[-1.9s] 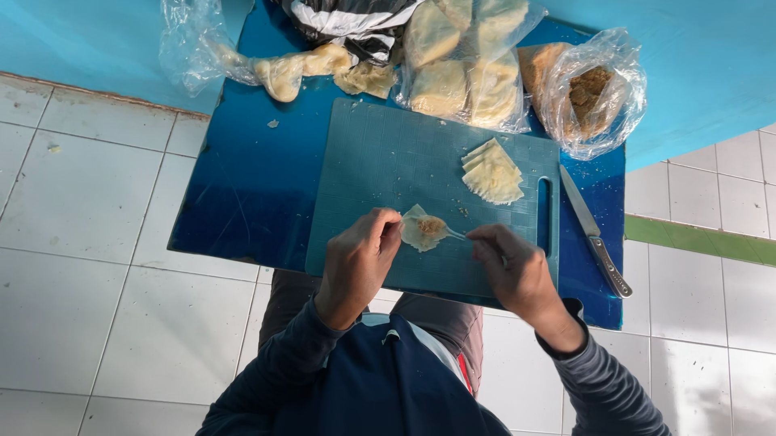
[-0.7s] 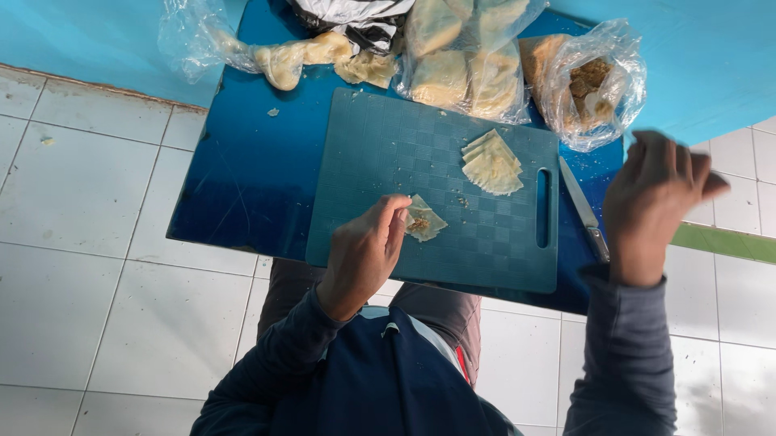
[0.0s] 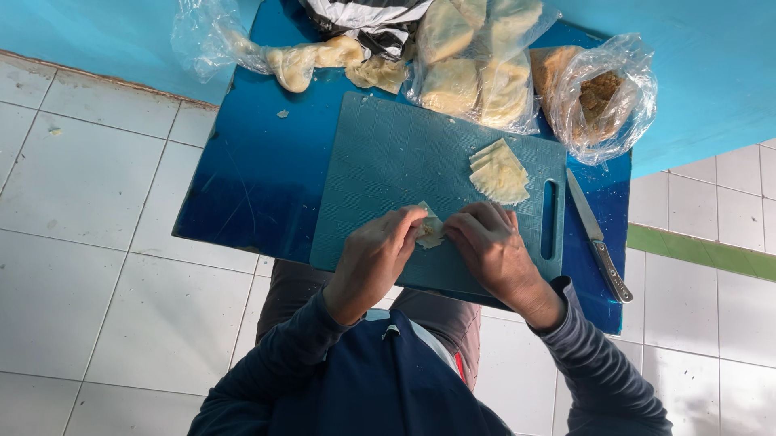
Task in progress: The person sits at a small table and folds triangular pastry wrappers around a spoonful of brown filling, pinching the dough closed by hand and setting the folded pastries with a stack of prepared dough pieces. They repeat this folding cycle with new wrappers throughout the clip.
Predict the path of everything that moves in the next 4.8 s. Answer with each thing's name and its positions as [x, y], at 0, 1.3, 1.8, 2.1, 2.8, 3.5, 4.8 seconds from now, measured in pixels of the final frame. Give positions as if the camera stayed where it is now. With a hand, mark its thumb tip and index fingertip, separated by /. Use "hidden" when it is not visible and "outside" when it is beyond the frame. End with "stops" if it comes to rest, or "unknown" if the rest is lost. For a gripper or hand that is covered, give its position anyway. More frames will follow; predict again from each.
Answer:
triangular pastry wrapper: [429, 228] [424, 219] [425, 227] [424, 221] [420, 217] [420, 210] [413, 187]
left hand: [417, 233]/[421, 211] [422, 253]/[419, 234] [414, 226]/[416, 218] [417, 218]/[415, 215] [415, 223]/[411, 216] [415, 217]/[406, 211] [375, 178]/[378, 165]
right hand: [449, 234]/[450, 223] [438, 244]/[430, 227] [433, 229]/[434, 217] [429, 241]/[429, 229] [428, 227]/[431, 218] [427, 221]/[429, 208] [417, 201]/[418, 177]

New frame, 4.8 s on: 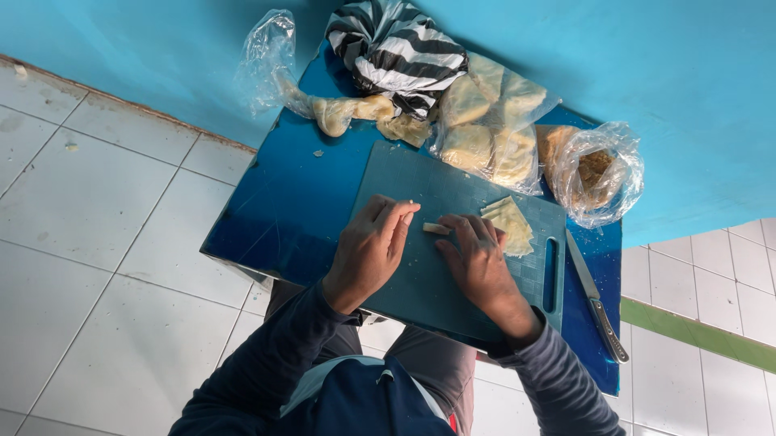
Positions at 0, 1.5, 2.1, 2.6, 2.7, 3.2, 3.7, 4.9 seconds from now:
triangular pastry wrapper: hidden hidden hidden hidden [519, 211] [520, 210] [566, 209] [459, 229]
left hand: [408, 215]/[413, 202] [413, 238]/[414, 227] [424, 228]/[421, 217] [451, 238]/[452, 217] [470, 251]/[476, 220] [490, 255]/[490, 217] [478, 212]/[478, 198] [441, 219]/[440, 208]
right hand: [439, 243]/[442, 219] outside/[532, 419] [507, 246]/[505, 231] [519, 223]/[520, 219] [514, 227]/[516, 221] [533, 216]/[532, 215] [550, 210]/[551, 205] [597, 187]/[607, 179]

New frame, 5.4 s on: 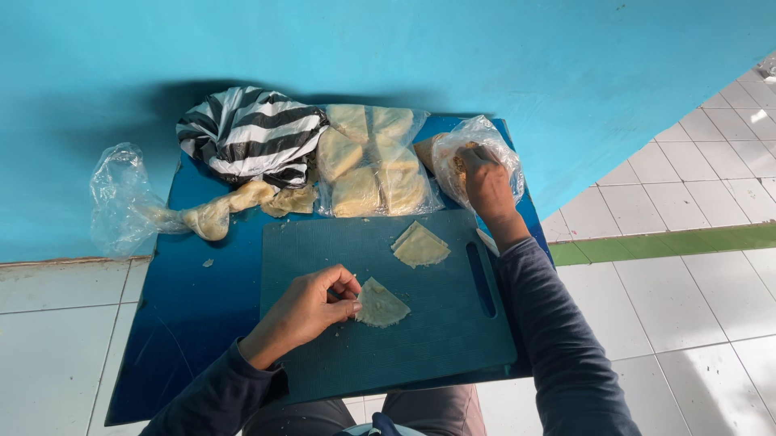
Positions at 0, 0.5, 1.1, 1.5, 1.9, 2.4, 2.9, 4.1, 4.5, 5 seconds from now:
small clear plastic spoon: [491, 178] [490, 164] [487, 178] [491, 185] [507, 185] [409, 313] [408, 323] hidden hidden hidden
triangular pastry wrapper: [380, 304] [380, 306] [381, 308] [383, 310] [384, 313] [388, 323] [392, 329] [388, 338] [396, 331] [389, 333]
left hand: [360, 305]/[356, 295] [359, 305]/[356, 297] [358, 307]/[355, 300] [360, 310]/[357, 302] [362, 313]/[357, 305] [366, 323]/[359, 312] [371, 325]/[364, 315] [371, 336]/[366, 322] [380, 335]/[377, 318] [381, 338]/[376, 321]
right hand: [468, 165]/[459, 147] [504, 167]/[498, 161] [498, 176]/[493, 174] [507, 179]/[501, 174] [534, 188]/[528, 184] [434, 311]/[429, 304] [437, 324]/[425, 322] [477, 254]/[472, 242] [426, 339]/[415, 324] [415, 339]/[397, 329]

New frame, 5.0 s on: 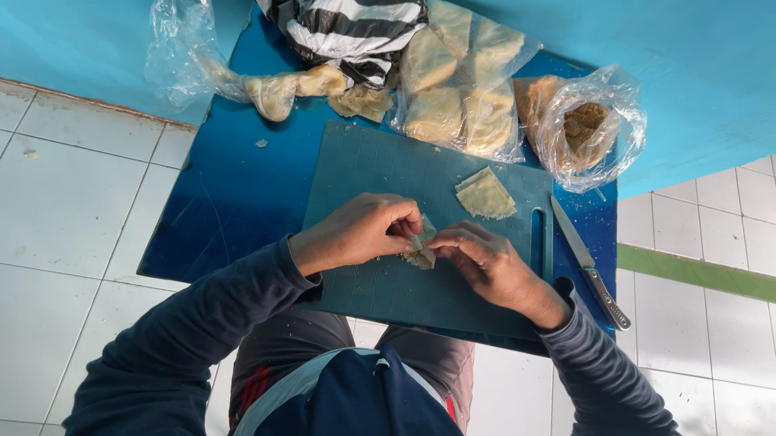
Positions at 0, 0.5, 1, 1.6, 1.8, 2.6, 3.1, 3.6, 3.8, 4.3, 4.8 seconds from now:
triangular pastry wrapper: [422, 245] [422, 247] [419, 245] [421, 239] [419, 237] [419, 233] [415, 229] [418, 225] [417, 223] [414, 218] [415, 205]
left hand: [412, 247]/[412, 229] [411, 249]/[412, 232] [409, 254]/[409, 244] [410, 253]/[408, 246] [409, 259]/[407, 247] [414, 239]/[410, 226] [411, 239]/[406, 232] [414, 229]/[405, 220] [414, 226]/[406, 218] [407, 219]/[398, 216] [406, 213]/[399, 208]
right hand: [446, 258]/[433, 242] [441, 260]/[435, 246] [431, 260]/[425, 244] [422, 277]/[423, 246] [427, 255]/[426, 242] [421, 251]/[419, 234] [417, 251]/[421, 238] [421, 243]/[423, 231] [422, 236]/[423, 222] [429, 232]/[420, 214] [414, 232]/[420, 186]

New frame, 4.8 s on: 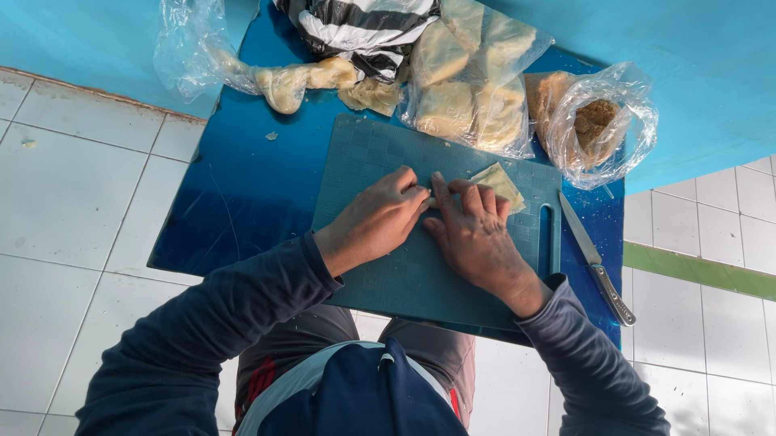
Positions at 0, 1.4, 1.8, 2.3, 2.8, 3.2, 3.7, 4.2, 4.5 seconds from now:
triangular pastry wrapper: [500, 188] [500, 188] [484, 191] [482, 186] [490, 181] [485, 179] [513, 172] [429, 208] [429, 217]
left hand: [423, 206]/[416, 201] [425, 211]/[420, 202] [424, 204]/[419, 196] [430, 205]/[424, 197] [431, 206]/[427, 197] [454, 238]/[454, 190] [480, 228]/[475, 191] [439, 197]/[437, 190] [430, 222]/[431, 199]
right hand: [429, 226]/[437, 179] [425, 403]/[412, 372] [485, 234]/[488, 218] [485, 215]/[488, 203] [510, 189]/[511, 188] [508, 190]/[509, 186] [560, 174]/[553, 172] [466, 233]/[470, 223] [478, 232]/[479, 220]

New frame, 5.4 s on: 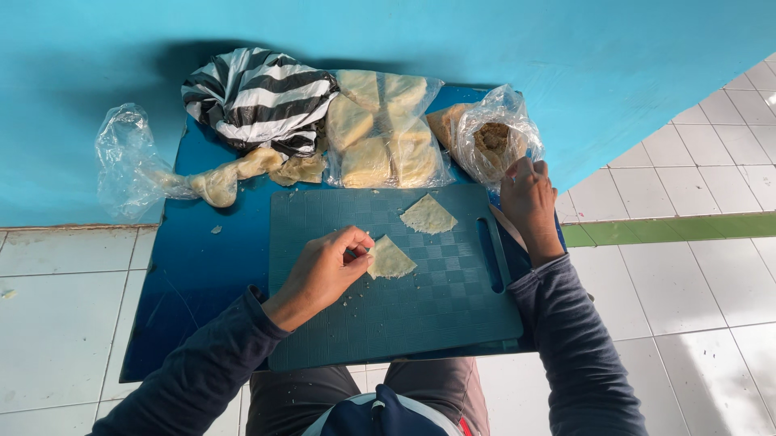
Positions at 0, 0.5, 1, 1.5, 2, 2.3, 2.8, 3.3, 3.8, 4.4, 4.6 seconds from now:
small clear plastic spoon: [503, 163] [506, 158] [501, 162] [502, 175] [399, 266] [398, 266] [429, 237] [507, 160] hidden hidden hidden
triangular pastry wrapper: [389, 259] [389, 260] [388, 259] [383, 269] stops
left hand: [372, 259]/[367, 245] [371, 260]/[366, 249] [370, 258]/[365, 250] [365, 264]/[360, 256] [366, 264]/[361, 255] [366, 264]/[360, 256] [363, 260]/[358, 252] [363, 267]/[358, 257] [375, 276]/[369, 266] [377, 281]/[371, 269] [378, 280]/[375, 271]
right hand: [507, 176]/[512, 169] [516, 166]/[515, 159] [511, 168]/[510, 166] [521, 180]/[513, 174] [423, 267]/[416, 261] [425, 271]/[411, 259] [460, 240]/[452, 234] [510, 173]/[510, 165] [414, 279]/[404, 267] [396, 284]/[390, 269] [396, 284]/[388, 271]

